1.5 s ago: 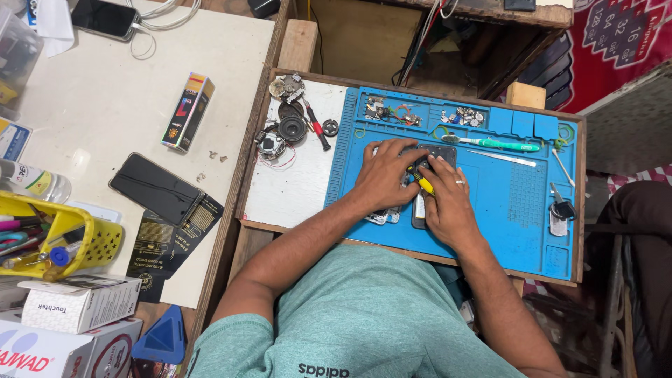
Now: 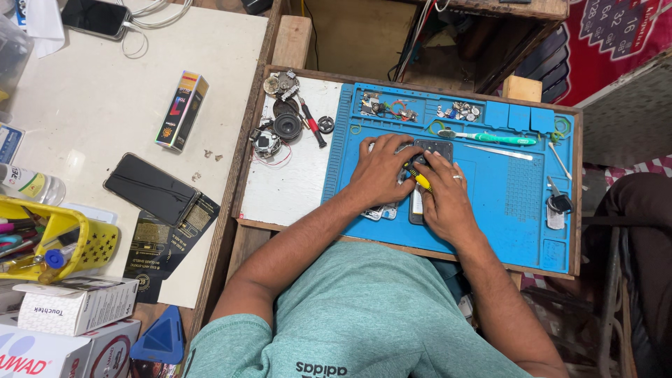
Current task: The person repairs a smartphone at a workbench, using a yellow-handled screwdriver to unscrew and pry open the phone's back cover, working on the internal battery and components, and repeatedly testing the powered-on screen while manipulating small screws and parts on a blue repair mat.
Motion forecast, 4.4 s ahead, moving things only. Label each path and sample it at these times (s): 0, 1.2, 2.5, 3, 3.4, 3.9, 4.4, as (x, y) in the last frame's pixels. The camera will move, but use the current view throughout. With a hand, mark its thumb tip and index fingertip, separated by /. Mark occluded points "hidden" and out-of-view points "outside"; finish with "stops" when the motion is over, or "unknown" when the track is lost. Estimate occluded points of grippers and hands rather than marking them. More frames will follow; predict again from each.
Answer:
yellow-handled screwdriver: (422, 181) (399, 208) (384, 214) (378, 207) (383, 199) (379, 183) (370, 188)
black phone with exposed battery: (429, 184) (407, 208) (392, 215) (386, 208) (393, 200) (389, 184) (379, 189)
left hand: (410, 184)/(417, 151) (387, 208)/(395, 174) (372, 214)/(381, 179) (365, 206)/(377, 173) (369, 200)/(382, 166) (367, 185)/(376, 153) (358, 187)/(370, 142)
right hand: (427, 190)/(416, 166) (403, 216)/(390, 192) (390, 222)/(376, 198) (383, 215)/(371, 192) (389, 208)/(377, 184) (384, 192)/(371, 169) (378, 195)/(364, 170)

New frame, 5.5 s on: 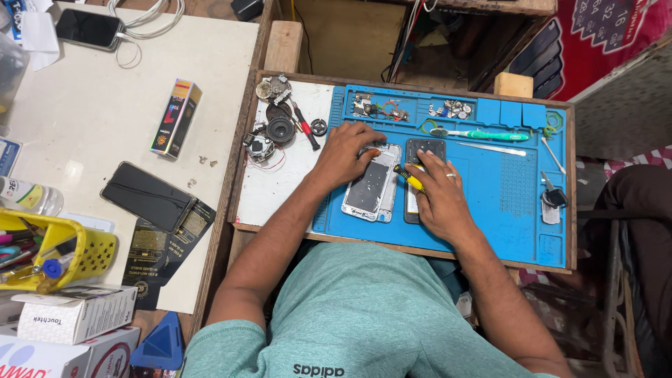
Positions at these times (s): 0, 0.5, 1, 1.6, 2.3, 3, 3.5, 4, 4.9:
yellow-handled screwdriver: (414, 182) (407, 188) (398, 176) (387, 167) (360, 168) (366, 144) (347, 126) (328, 105) (260, 122)
black phone with exposed battery: (424, 181) (418, 188) (410, 176) (397, 168) (373, 168) (378, 142) (359, 125) (316, 112) (262, 100)
white phone display frame: (371, 184) (363, 192) (355, 173) (346, 165) (319, 188) (317, 155) (254, 94) (212, 100) (173, 91)
left hand: (377, 155)/(383, 140) (373, 159)/(375, 151) (357, 136)/(359, 132) (354, 132)/(353, 124) (337, 153)/(333, 135) (332, 138)/(338, 119) (274, 80)/(275, 53) (264, 89)/(281, 67) (207, 132)/(210, 68)
right hand: (422, 192)/(407, 167) (417, 201)/(403, 176) (407, 185)/(393, 160) (396, 178)/(382, 153) (372, 180)/(354, 152) (377, 156)/(357, 126) (360, 140)/(339, 108) (333, 117)/(323, 87) (236, 148)/(272, 81)

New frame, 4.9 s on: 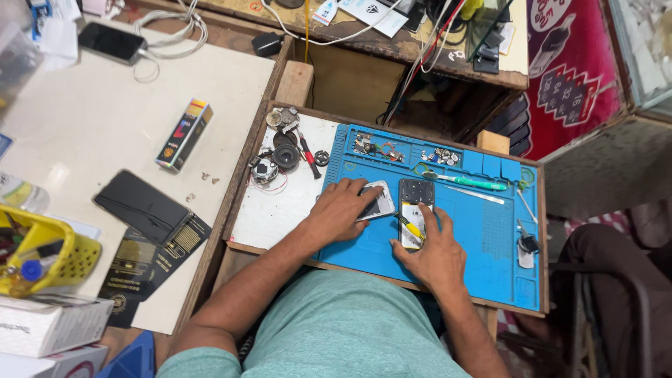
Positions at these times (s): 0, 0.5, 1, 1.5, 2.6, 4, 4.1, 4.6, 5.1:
yellow-handled screwdriver: (413, 229) (423, 237) (423, 246) (427, 233) (540, 197) (445, 165) (442, 166) (440, 167) (429, 170)
black phone with exposed battery: (416, 214) (412, 225) (407, 237) (405, 228) (440, 223) (423, 209) (422, 209) (420, 210) (414, 206)
white phone display frame: (362, 204) (349, 187) (369, 183) (405, 178) (426, 172) stops
left hand: (365, 227)/(379, 186) (329, 207)/(358, 176) (361, 201)/(387, 163) (401, 195)/(424, 157) (426, 249)/(439, 196) (409, 205)/(406, 179) stops
right hand: (392, 244)/(423, 203) (410, 262)/(408, 217) (432, 263)/(406, 233) (435, 247)/(411, 218) (542, 205)/(521, 195) (433, 173)/(463, 152) (431, 174)/(461, 154) (428, 174)/(454, 157) (418, 180)/(442, 163)

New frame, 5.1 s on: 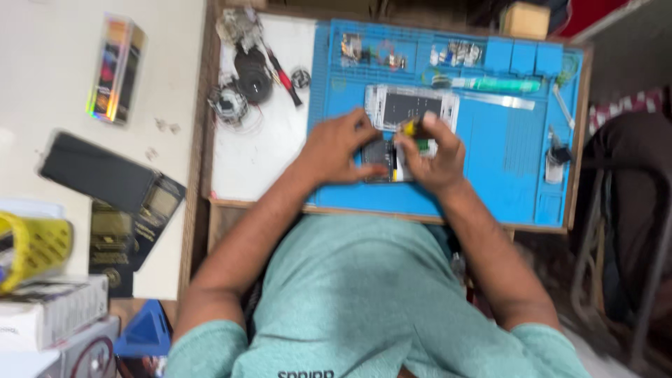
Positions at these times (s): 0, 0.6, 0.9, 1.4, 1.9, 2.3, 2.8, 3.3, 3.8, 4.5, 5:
yellow-handled screwdriver: (411, 128) (412, 142) (409, 145) (404, 145) (410, 138) (400, 136) (419, 141) (406, 125) (405, 128) (405, 134) (399, 146)
left hand: (383, 175)/(377, 137) (376, 209)/(383, 152) (377, 210)/(383, 152) (379, 206)/(386, 147) (388, 164)/(384, 139) (383, 158)/(375, 137) (350, 127)/(358, 100) (235, 72)/(282, 102) (336, 109)/(332, 99) (358, 126)/(360, 92) (375, 155)/(376, 137)
right hand: (397, 139)/(428, 120) (401, 148)/(424, 134) (397, 152)/(421, 135) (400, 149)/(417, 134) (395, 150)/(426, 130) (387, 146)/(414, 126) (408, 152)/(441, 132) (396, 136)/(430, 109) (396, 140)/(428, 113) (397, 146)/(426, 120) (390, 161)/(418, 142)

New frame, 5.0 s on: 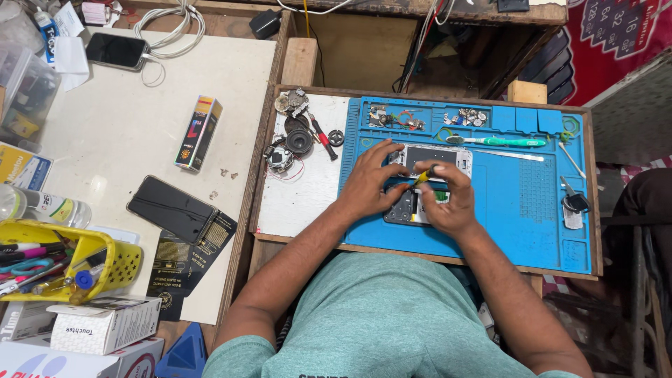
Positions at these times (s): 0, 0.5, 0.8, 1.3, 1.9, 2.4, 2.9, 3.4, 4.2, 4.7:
yellow-handled screwdriver: (423, 177) (430, 179) (435, 180) (430, 183) (430, 183) (428, 186) (434, 188) (438, 185) (442, 186) (444, 188)
left hand: (404, 189)/(405, 174) (406, 191)/(407, 179) (407, 193)/(407, 183) (407, 195)/(407, 184) (408, 195)/(409, 183) (408, 195)/(409, 184) (410, 196)/(412, 185) (410, 200)/(411, 192) stops
right hand: (417, 190)/(439, 172) (426, 183)/(445, 168) (424, 187)/(448, 170) (424, 191)/(443, 175) (428, 189)/(446, 175) (418, 194)/(440, 180) (428, 194)/(448, 182) (432, 192)/(456, 181) (435, 193)/(460, 182) (437, 195)/(462, 184)

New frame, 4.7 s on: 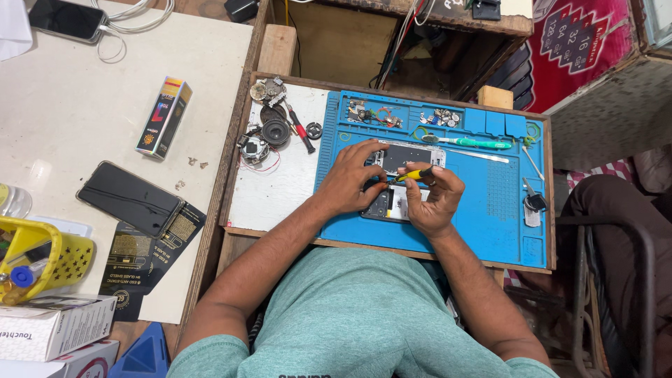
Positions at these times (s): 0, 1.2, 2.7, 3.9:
yellow-handled screwdriver: (414, 174) (519, 188) (511, 188) (513, 190)
black phone with exposed battery: (399, 204) (425, 212) stops
white phone display frame: (405, 160) (405, 160) (420, 162) (427, 162)
left hand: (381, 190)/(380, 183) (413, 174)/(410, 168) (423, 182)/(422, 176) (424, 174)/(423, 167)
right hand: (407, 182)/(430, 170) (520, 188)/(559, 184) (509, 186)/(545, 175) (508, 192)/(547, 180)

